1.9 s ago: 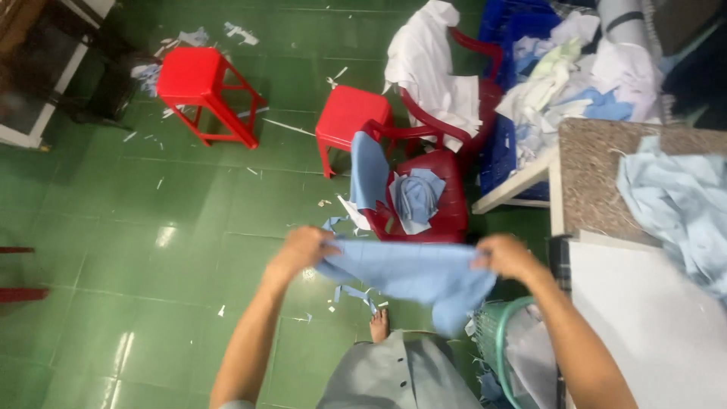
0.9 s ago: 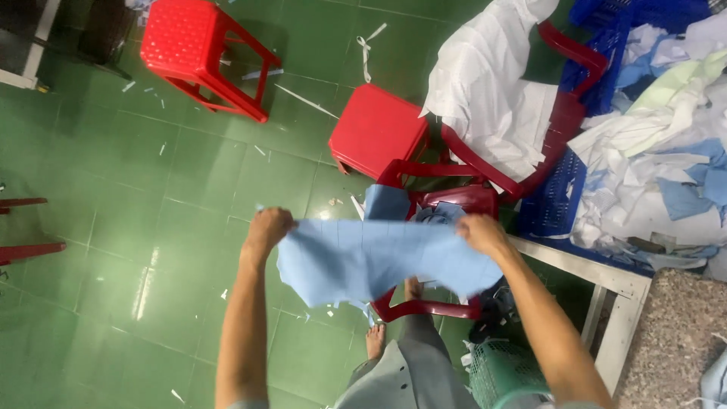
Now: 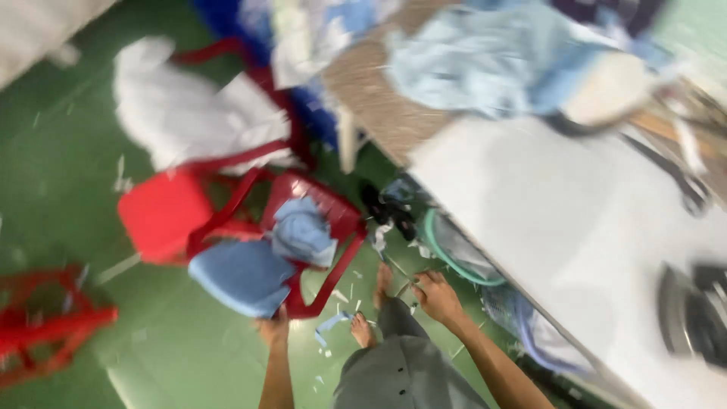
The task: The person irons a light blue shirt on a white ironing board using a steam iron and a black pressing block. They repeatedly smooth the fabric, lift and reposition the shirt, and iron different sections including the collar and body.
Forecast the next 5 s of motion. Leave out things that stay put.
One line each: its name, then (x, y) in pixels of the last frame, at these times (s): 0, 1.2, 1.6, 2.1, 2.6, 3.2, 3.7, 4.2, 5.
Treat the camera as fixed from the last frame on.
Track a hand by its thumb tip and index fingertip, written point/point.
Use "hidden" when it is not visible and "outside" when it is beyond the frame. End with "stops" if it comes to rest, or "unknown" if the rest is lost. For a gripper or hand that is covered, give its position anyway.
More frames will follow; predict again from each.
light blue shirt: (562, 74) (562, 74) (555, 74) outside (678, 230) (624, 208) (599, 219) (699, 328) outside
steam iron: (693, 316) (693, 316) (693, 316) (693, 316) (693, 316) (726, 283) outside stops
left hand: (284, 298)/(267, 302) (520, 162)/(517, 139) (505, 132)/(493, 120) (501, 131)/(495, 115) (539, 104)/(546, 81) (571, 242)/(581, 213) (508, 204)/(510, 201) (666, 264)/(694, 248) outside
right hand: (414, 288)/(415, 277) (696, 233)/outside (539, 98)/(556, 108) outside (602, 225)/(595, 208) outside (635, 276)/(635, 278) outside outside

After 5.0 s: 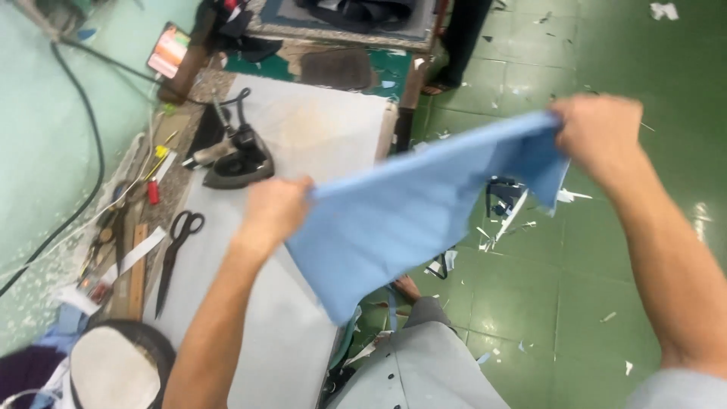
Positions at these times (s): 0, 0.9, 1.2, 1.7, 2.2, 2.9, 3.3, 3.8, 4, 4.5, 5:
light blue shirt: (403, 216) outside (264, 358) (253, 293) (276, 297) stops
large black scissors: (174, 250) (174, 250) (174, 250) (174, 250) (174, 250) (174, 253) (243, 279) outside outside outside outside
left hand: (308, 198)/(307, 196) outside (161, 318)/(127, 304) (251, 331)/(221, 345) (290, 364)/(260, 384) (323, 371)/(298, 396) (274, 355)/(247, 353) outside stops
right hand: (573, 132)/(561, 129) (405, 343)/(415, 324) (388, 275)/(390, 267) (285, 262)/(267, 239) (311, 254)/(298, 246) (193, 228)/(172, 236) (268, 293)/(259, 273) outside outside outside outside/(324, 404)

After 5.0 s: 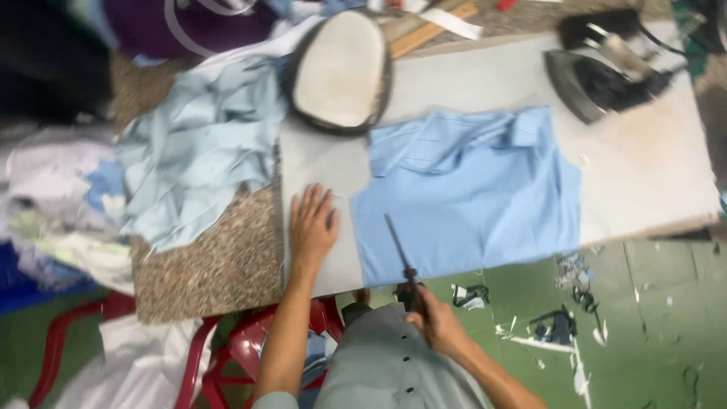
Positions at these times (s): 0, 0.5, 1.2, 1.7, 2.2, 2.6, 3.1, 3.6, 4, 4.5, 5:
light blue shirt: (471, 199) (471, 199) (471, 199) (471, 199) (471, 199) (471, 199) (471, 195) (467, 194) (465, 193) (458, 174) (461, 160)
large black scissors: (408, 270) (601, 261) (615, 222) (528, 104) (478, 71) stops
left hand: (337, 211)/(331, 190) (370, 205)/(358, 188) (512, 208)/(501, 186) (515, 207)/(506, 186) (513, 205)/(504, 185) (513, 205)/(504, 186) (451, 208)/(444, 184) (438, 220)/(421, 193) (432, 181)/(403, 156) (420, 133)/(387, 113) (430, 154)/(417, 132)
right hand: (409, 317)/(410, 289) (585, 291)/(576, 285) (609, 253)/(603, 262) (540, 134)/(530, 110) (579, 58)/(575, 47) (579, 155)/(578, 136) (574, 213)/(585, 188) (525, 219)/(536, 190) (511, 165)/(525, 138) (500, 107)/(517, 83) (505, 155)/(515, 124)

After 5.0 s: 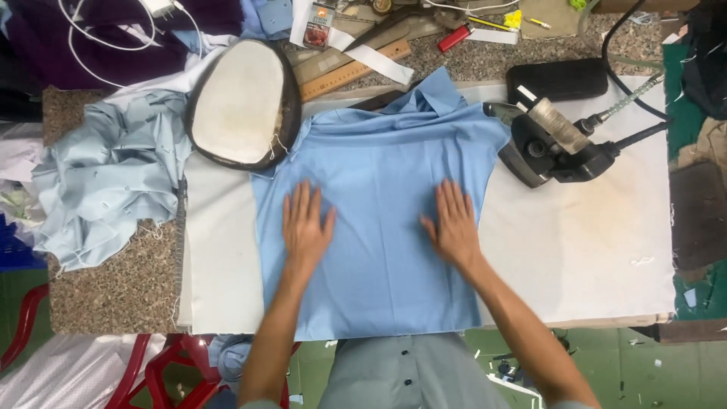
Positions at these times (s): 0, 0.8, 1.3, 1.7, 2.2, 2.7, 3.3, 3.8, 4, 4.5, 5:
light blue shirt: (375, 216) (365, 200) (377, 206) stops
large black scissors: (381, 101) (381, 101) (381, 101) (381, 101) (381, 101) (381, 101) (381, 101) (369, 103) (363, 98) (344, 44) (336, 255)
left hand: (333, 209)/(318, 186) (330, 256)/(301, 230) (326, 263)/(299, 237) (357, 264)/(341, 234) (329, 259)/(305, 237) (317, 262)/(294, 240) (354, 263)/(334, 238) (283, 273)/(251, 264) (303, 263)/(269, 248) (331, 244)/(305, 223) (362, 258)/(327, 229)
right hand: (420, 217)/(437, 185) (474, 234)/(486, 219) (529, 236)/(532, 228) (382, 262)/(385, 243) (494, 233)/(524, 220) (537, 272)/(564, 261) (387, 253)/(382, 235) (384, 105)/(373, 97) (378, 96)/(370, 89) (359, 54)/(342, 34) (331, 257)/(320, 245)

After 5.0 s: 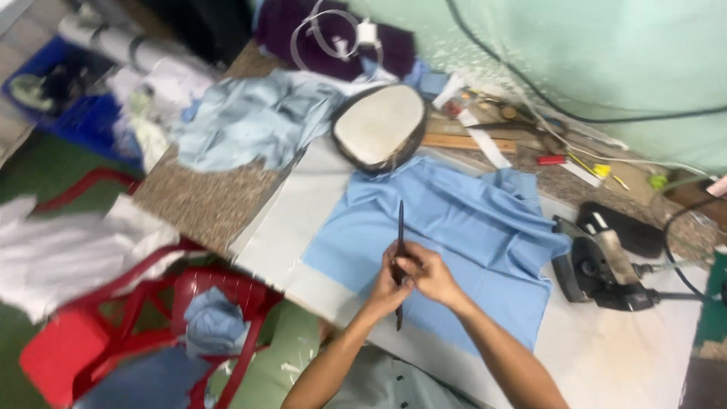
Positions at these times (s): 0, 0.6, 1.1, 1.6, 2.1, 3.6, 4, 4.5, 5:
large black scissors: (400, 261) (369, 296) (318, 327) (295, 325) (298, 326) outside (463, 398) (448, 324) (391, 119)
left hand: (412, 279)/(394, 242) (378, 291)/(382, 299) (297, 289)/(288, 259) (295, 290)/(291, 263) (293, 290)/(289, 263) (445, 344)/(456, 312) (444, 345)/(457, 310) (440, 302)/(454, 285) (397, 129)/(394, 102)
right hand: (399, 259)/(396, 245) (375, 343)/(378, 313) (316, 364)/(326, 353) (293, 347)/(294, 359) (289, 350)/(300, 361) outside (452, 406)/(430, 393) (414, 341)/(435, 334) (397, 300)/(414, 287)

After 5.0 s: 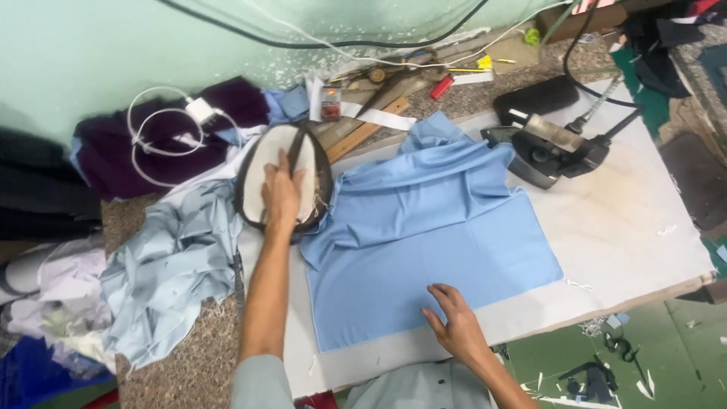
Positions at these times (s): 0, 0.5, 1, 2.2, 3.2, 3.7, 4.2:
large black scissors: (290, 165) (274, 181) stops
steam iron: (545, 150) (545, 150) (541, 146) (621, 228) (432, 316) (409, 317) (339, 332)
left hand: (302, 169)/(280, 149) (345, 229)/(322, 207) (431, 285)/(408, 262) (495, 336)/(476, 311) (308, 352)/(280, 350) (307, 361)/(278, 357) (314, 381)/(277, 371)
right hand: (425, 310)/(429, 286) (475, 313)/(478, 294) (527, 134)/(532, 105) (616, 219)/(620, 209) (475, 335)/(434, 324) (388, 341)/(396, 314) (321, 358)/(324, 330)

